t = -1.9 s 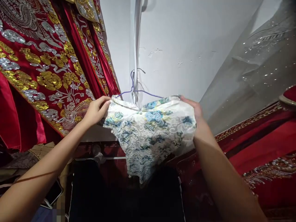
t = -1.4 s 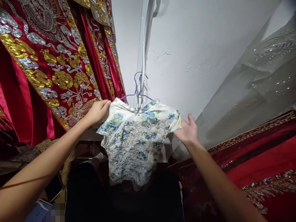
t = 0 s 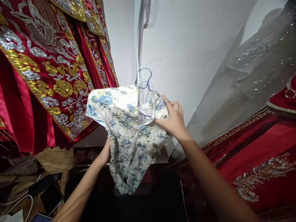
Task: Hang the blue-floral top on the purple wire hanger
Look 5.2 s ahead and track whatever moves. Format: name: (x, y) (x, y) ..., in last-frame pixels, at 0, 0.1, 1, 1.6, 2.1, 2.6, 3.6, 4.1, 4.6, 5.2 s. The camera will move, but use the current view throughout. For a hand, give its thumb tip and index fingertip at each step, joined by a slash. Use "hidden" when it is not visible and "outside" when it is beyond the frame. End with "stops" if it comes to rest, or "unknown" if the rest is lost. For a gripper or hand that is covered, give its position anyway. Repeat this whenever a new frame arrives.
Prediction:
blue-floral white top: (129, 133) (129, 134) (132, 142) (134, 143) (136, 143) (133, 145) (137, 139) (141, 137) (139, 131) (146, 170)
purple wire hanger: (145, 99) (140, 100) (142, 108) stops
right hand: (155, 119)/(164, 97) (152, 120)/(158, 97) (152, 148)/(153, 138) (149, 161)/(150, 161) (151, 160)/(151, 160) (146, 165)/(147, 170) (150, 108)/(147, 111) (143, 117)/(143, 121) (146, 140)/(147, 147) unknown

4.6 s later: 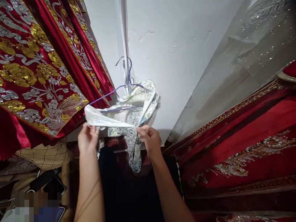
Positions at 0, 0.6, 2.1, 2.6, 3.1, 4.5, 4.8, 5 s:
blue-floral white top: (131, 120) (138, 161) (127, 140) (144, 130) (134, 131) (94, 148) (118, 129) (122, 133)
purple wire hanger: (127, 94) (127, 94) (138, 96) (130, 88) (130, 91) (101, 104) (123, 80) (126, 93)

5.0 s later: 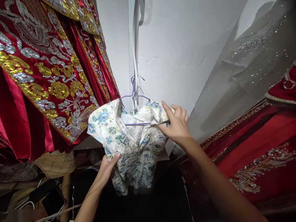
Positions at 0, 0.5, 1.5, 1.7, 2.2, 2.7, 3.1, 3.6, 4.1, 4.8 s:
blue-floral white top: (131, 142) (121, 142) (136, 138) (135, 138) (132, 137) (132, 139) (133, 140) (132, 138) (136, 137) (129, 134)
left hand: (118, 151)/(118, 146) (120, 163)/(115, 156) (140, 169)/(141, 170) (138, 170)/(140, 170) (139, 169)/(141, 170) (139, 170)/(140, 173) (134, 173)/(134, 177) (139, 176)/(138, 180) (139, 110)/(141, 109) (93, 126)/(95, 129)
right hand: (157, 124)/(162, 103) (135, 163)/(134, 163) (141, 167)/(141, 158) (137, 169)/(140, 168) (140, 167)/(141, 164) (144, 161)/(142, 161) (140, 140)/(140, 142) (145, 103)/(145, 106) (143, 110)/(143, 111) (133, 145)/(133, 146)

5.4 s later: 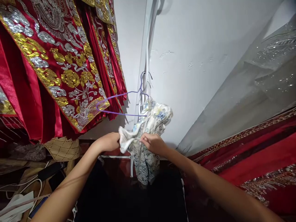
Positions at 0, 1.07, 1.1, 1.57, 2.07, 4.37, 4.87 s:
blue-floral white top: (147, 136) (133, 147) (134, 148) (136, 137) (144, 139) (152, 126) (144, 138)
purple wire hanger: (133, 102) (133, 102) (133, 102) (146, 104) (143, 100) (144, 89) (144, 97)
left hand: (122, 143)/(121, 144) (113, 136)/(108, 138) (112, 133)/(108, 135) (114, 110)/(120, 101) (114, 104)/(115, 102) (127, 103)/(124, 96) (124, 102)/(121, 102)
right hand: (141, 140)/(143, 143) (154, 118)/(149, 117) (155, 118)/(150, 118) (156, 123)/(150, 121) (172, 110)/(170, 113) unknown

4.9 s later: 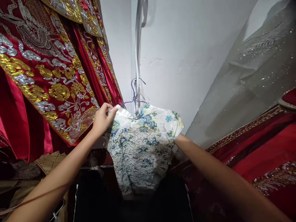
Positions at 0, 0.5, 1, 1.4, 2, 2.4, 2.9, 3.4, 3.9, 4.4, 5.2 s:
blue-floral white top: (140, 145) (142, 129) (126, 187) (129, 151) (134, 146) (130, 146) (138, 139) (135, 139) (135, 143) (129, 134) (144, 165)
purple wire hanger: (135, 104) (119, 94) (121, 158) (149, 109) (139, 107) stops
left hand: (117, 109)/(114, 110) (109, 106)/(109, 109) (143, 137)/(145, 141) (111, 121)/(119, 122) (123, 159)/(118, 157) (124, 163)/(120, 159) (137, 167)/(138, 166) (138, 171)/(137, 176) (135, 117)/(137, 112) unknown

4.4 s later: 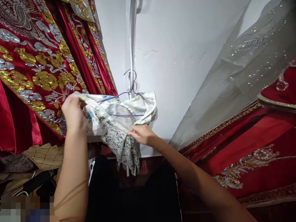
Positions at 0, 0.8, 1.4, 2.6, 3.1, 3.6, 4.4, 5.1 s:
blue-floral white top: (123, 126) (135, 155) (126, 144) (129, 138) (143, 135) (135, 134) (142, 129) (120, 170)
purple wire hanger: (129, 102) (129, 102) (129, 102) (136, 102) (134, 96) (132, 96) (137, 88) (106, 135)
right hand: (130, 132)/(129, 134) (143, 131)/(129, 138) (142, 113)/(138, 110) (158, 121)/(166, 103) unknown

